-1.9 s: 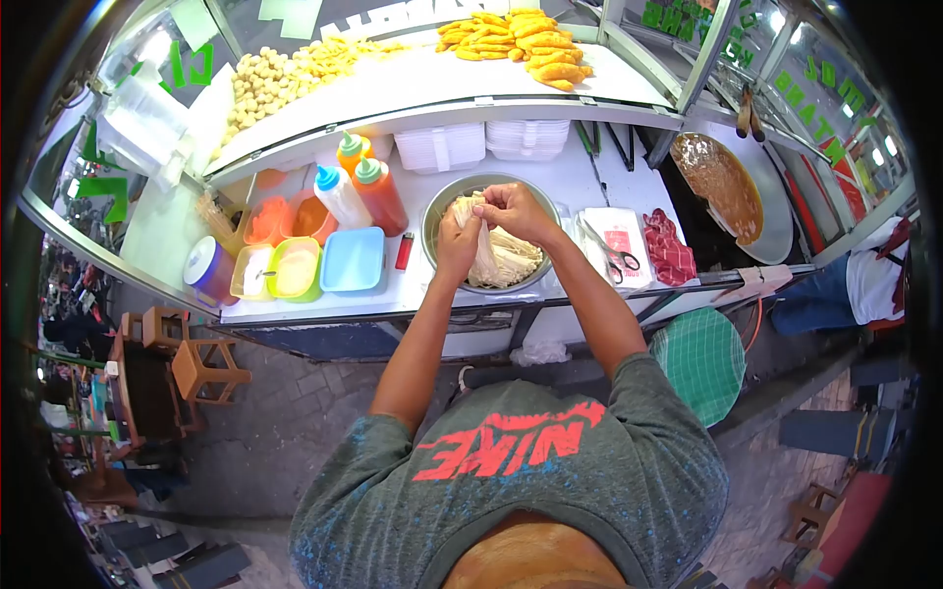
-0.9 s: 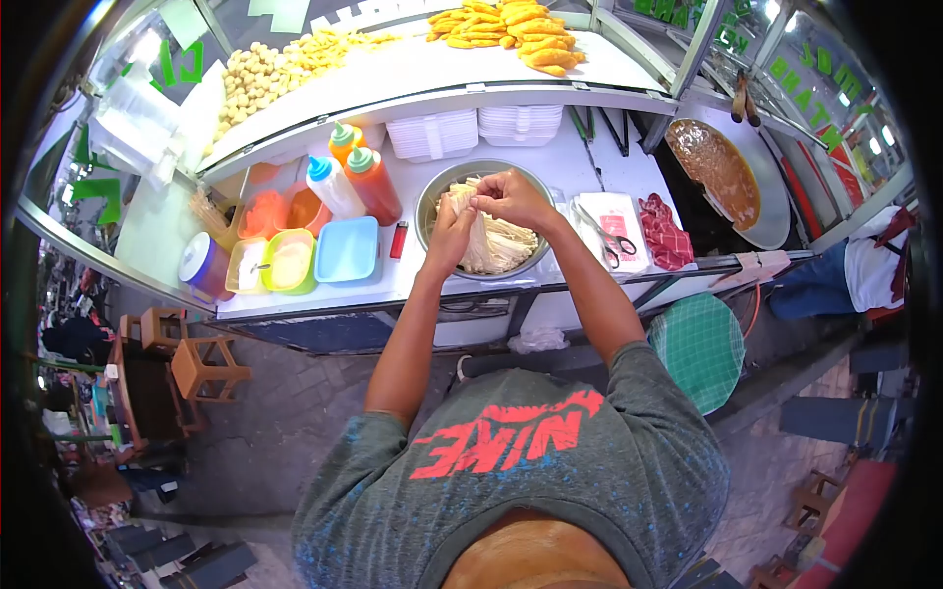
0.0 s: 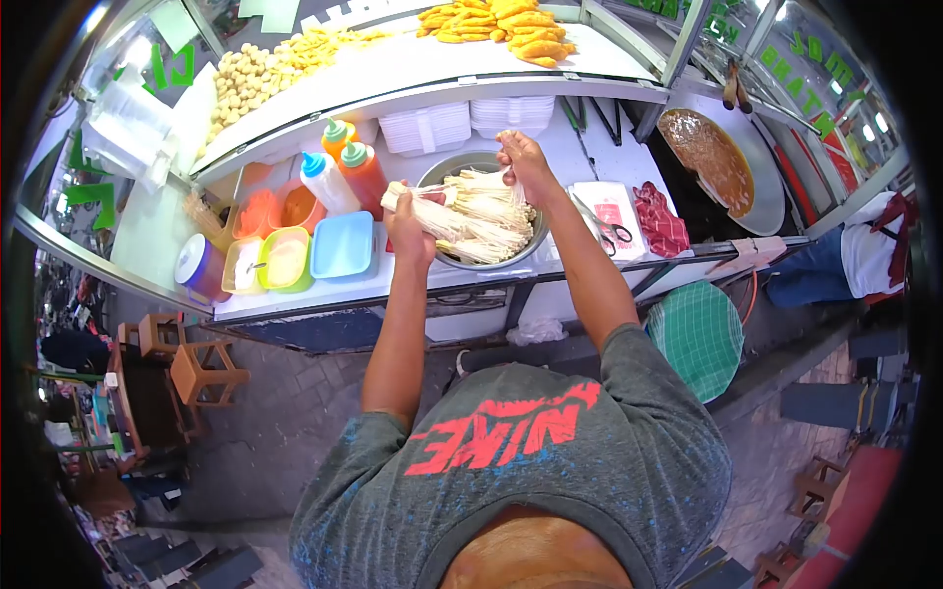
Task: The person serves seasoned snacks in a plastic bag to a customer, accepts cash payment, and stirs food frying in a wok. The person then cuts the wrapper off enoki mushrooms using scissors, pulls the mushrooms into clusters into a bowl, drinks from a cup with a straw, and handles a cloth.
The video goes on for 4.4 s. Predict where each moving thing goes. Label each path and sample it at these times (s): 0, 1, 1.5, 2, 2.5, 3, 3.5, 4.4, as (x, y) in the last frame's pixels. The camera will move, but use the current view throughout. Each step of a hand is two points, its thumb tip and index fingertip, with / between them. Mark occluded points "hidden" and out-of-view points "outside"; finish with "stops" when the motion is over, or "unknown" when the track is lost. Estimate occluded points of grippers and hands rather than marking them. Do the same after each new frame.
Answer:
bunch of enoki mushrooms: (427, 215) (470, 216) (471, 220) (449, 223) (464, 209) (468, 211) (414, 202) hidden
left hand: (407, 191)/(408, 181) (466, 195)/(466, 187) (466, 199)/(465, 193) (436, 193)/(442, 184) (458, 190)/(464, 185) (458, 192)/(457, 188) (390, 186)/(396, 175) (416, 240)/(401, 230)
right hand: (498, 140)/(493, 148) (467, 190)/(464, 188) (465, 193)/(470, 202) (466, 174)/(469, 166) (463, 194)/(465, 194) (467, 195)/(469, 199) (500, 158)/(488, 160) (461, 215)/(451, 206)

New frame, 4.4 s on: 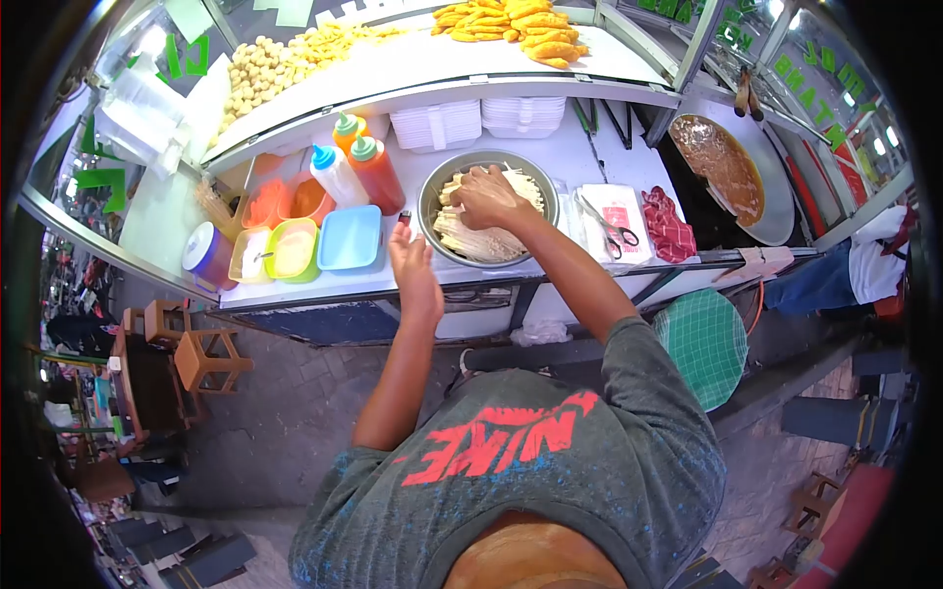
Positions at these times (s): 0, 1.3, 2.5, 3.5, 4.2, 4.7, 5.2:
round metal bowl: (488, 211) (622, 161) (502, 196) (502, 196) hidden hidden hidden
small translucent plastic scoop: hidden hidden hidden (324, 62) (343, 43) (291, 64) (293, 32)
left hand: (422, 235)/(408, 225) (439, 288)/(444, 298) (442, 306)/(446, 300) (368, 385)/(368, 391) (342, 388)/(344, 391) (338, 376)/(338, 380) (337, 373)/(336, 378)
right hand: (468, 212)/(459, 203) (656, 210)/(667, 196) (550, 116)/(573, 95) (333, 68)/(345, 60) (359, 45)/(358, 40) (305, 61)/(311, 62) (297, 36)/(312, 37)

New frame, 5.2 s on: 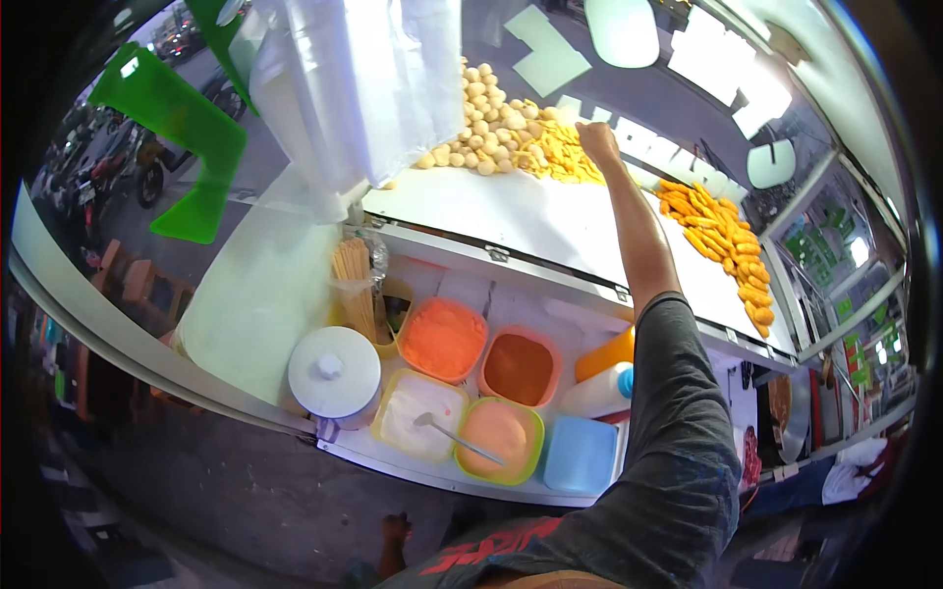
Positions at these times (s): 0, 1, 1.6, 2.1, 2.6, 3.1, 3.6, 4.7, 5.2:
small translucent plastic scoop: (569, 112) hidden hidden (601, 125) (543, 129) (540, 136) (539, 128) (486, 159) (543, 154)
right hand: (575, 125)/(583, 137) (599, 148)/(599, 149) (625, 188)/(625, 188) (611, 140)/(615, 143) (565, 138)/(571, 150) (565, 143)/(568, 155) (558, 135)/(569, 149) (517, 167)/(521, 167) (566, 170)/(566, 168)

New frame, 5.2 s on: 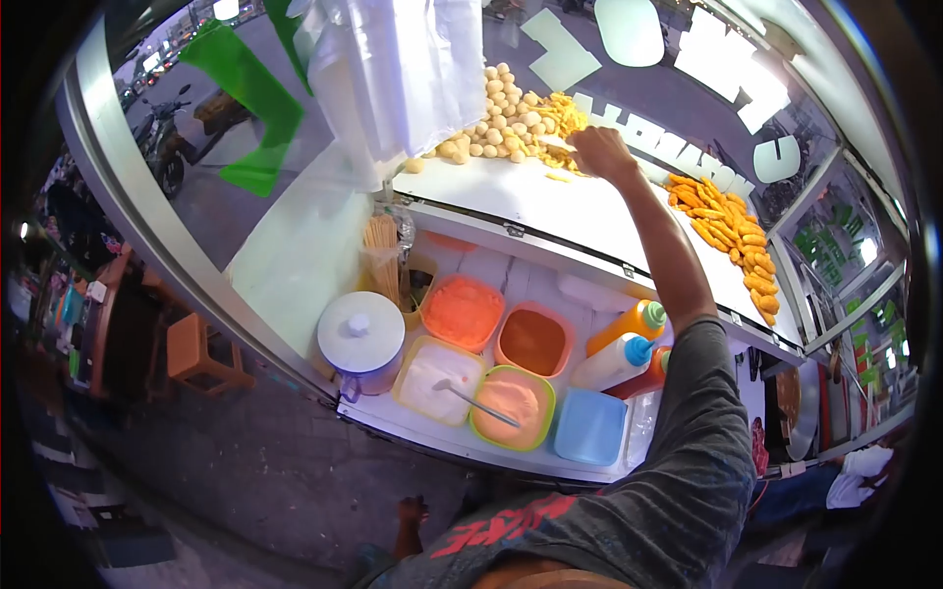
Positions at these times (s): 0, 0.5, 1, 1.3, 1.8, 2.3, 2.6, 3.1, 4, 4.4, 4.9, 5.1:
small translucent plastic scoop: (556, 143) (591, 142) (618, 160) (616, 151) (611, 135) (564, 177) hidden hidden hidden hidden hidden hidden
left hand: (422, 495)/(421, 501) (419, 501)/(420, 506) (417, 494)/(419, 504) (417, 484)/(423, 496) (423, 451)/(426, 465) (433, 442)/(429, 455) (448, 454)/(440, 464) (519, 532)/(509, 525) (608, 558)/(602, 554) (700, 561)/(694, 561) (642, 563)/(637, 563) (639, 557)/(633, 558)
right hand: (576, 157)/(577, 156) (603, 149)/(611, 151) (631, 167)/(633, 172) (670, 186)/(670, 186) (627, 153)/(626, 153) (565, 194)/(573, 186) (674, 326)/(680, 322) outside unknown

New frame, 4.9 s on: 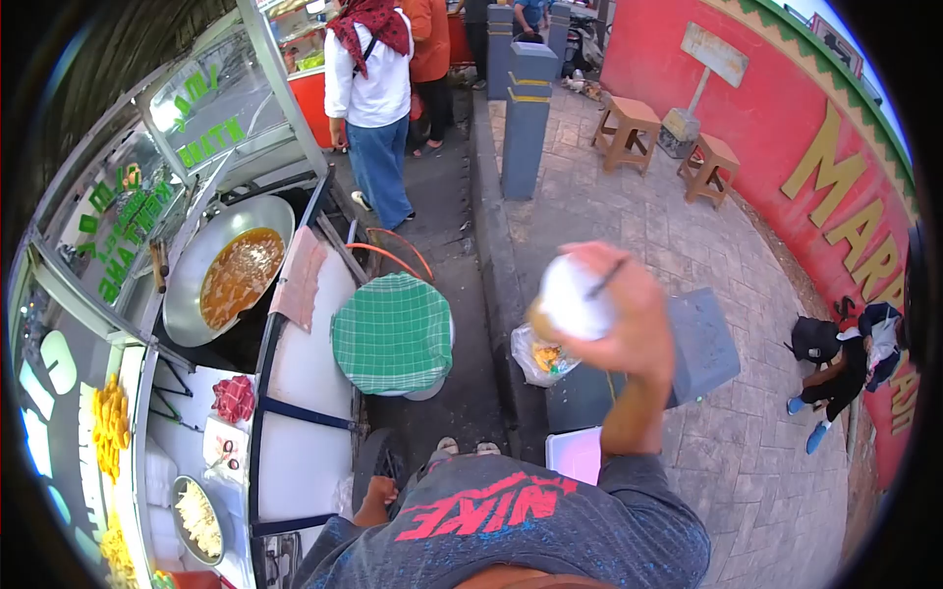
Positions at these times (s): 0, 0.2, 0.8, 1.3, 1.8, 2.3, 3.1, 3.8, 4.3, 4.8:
lidded plastic drink cup with straw: (576, 299) (395, 382) (227, 476) (210, 484) (219, 491) (223, 487) (218, 512) (220, 503) (292, 468) (606, 384)
left hand: (398, 477)/(398, 483) (389, 484)/(393, 487) (351, 501)/(355, 501) (397, 532)/(413, 536) (353, 500)/(368, 509) (362, 500)/(372, 510) (380, 507)/(379, 514) (370, 500)/(377, 512) (360, 457)/(367, 472) (416, 445)/(410, 451)
right hand: (567, 324)/(580, 257) (414, 416)/(340, 366) (202, 485)/(171, 491) (182, 490)/(157, 511) (192, 490)/(164, 516) (191, 488)/(167, 507) (191, 521)/(166, 537) (186, 502)/(161, 517) (253, 471)/(211, 471) (610, 417)/(609, 340)

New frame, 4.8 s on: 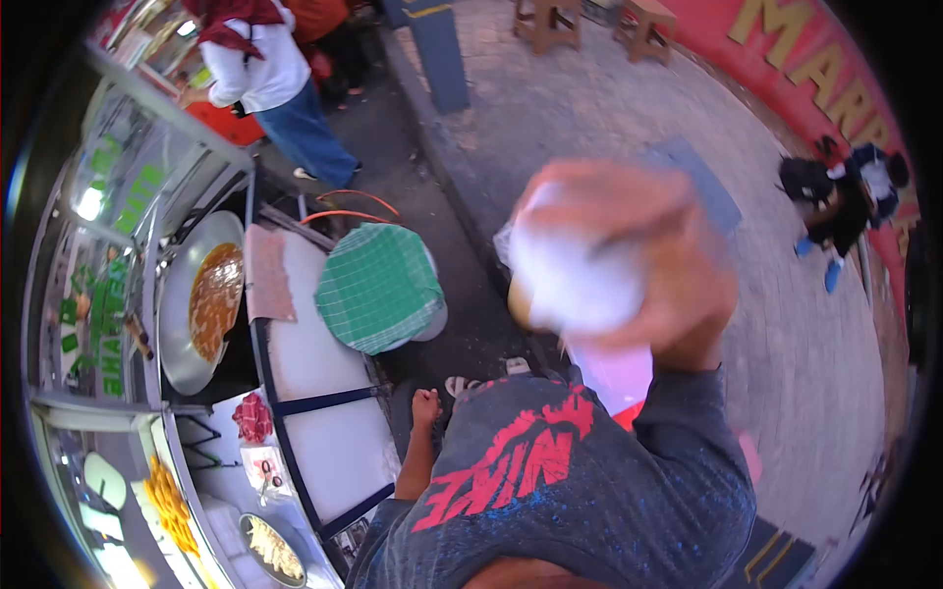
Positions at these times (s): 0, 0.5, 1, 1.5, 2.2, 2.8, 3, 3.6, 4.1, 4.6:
lidded plastic drink cup with straw: (572, 275) (703, 157) (703, 161) (703, 161) (703, 161) (703, 161) (703, 161) (703, 161) (703, 161) hidden
pale pink cloth: (268, 274) (268, 274) (268, 274) (268, 274) (268, 274) (268, 274) (268, 274) (265, 281) (222, 260) (288, 241)
left hand: (434, 389)/(430, 397) (436, 409)/(436, 414) (418, 370)/(417, 381) (396, 404)/(405, 412) (289, 362)/(284, 368) (233, 394)/(233, 408) (236, 380)/(226, 390) (253, 303)/(252, 307) (222, 238)/(216, 255) (280, 214)/(272, 225)
right hand: (583, 322)/(538, 219) (703, 157)/(712, 106) (486, 235)/(489, 235) (465, 297)/(475, 298) (425, 238)/(434, 232) (421, 217)/(427, 215) (359, 221)/(362, 219) (251, 238)/(247, 240) (193, 228)/(195, 235) (274, 203)/(259, 214)

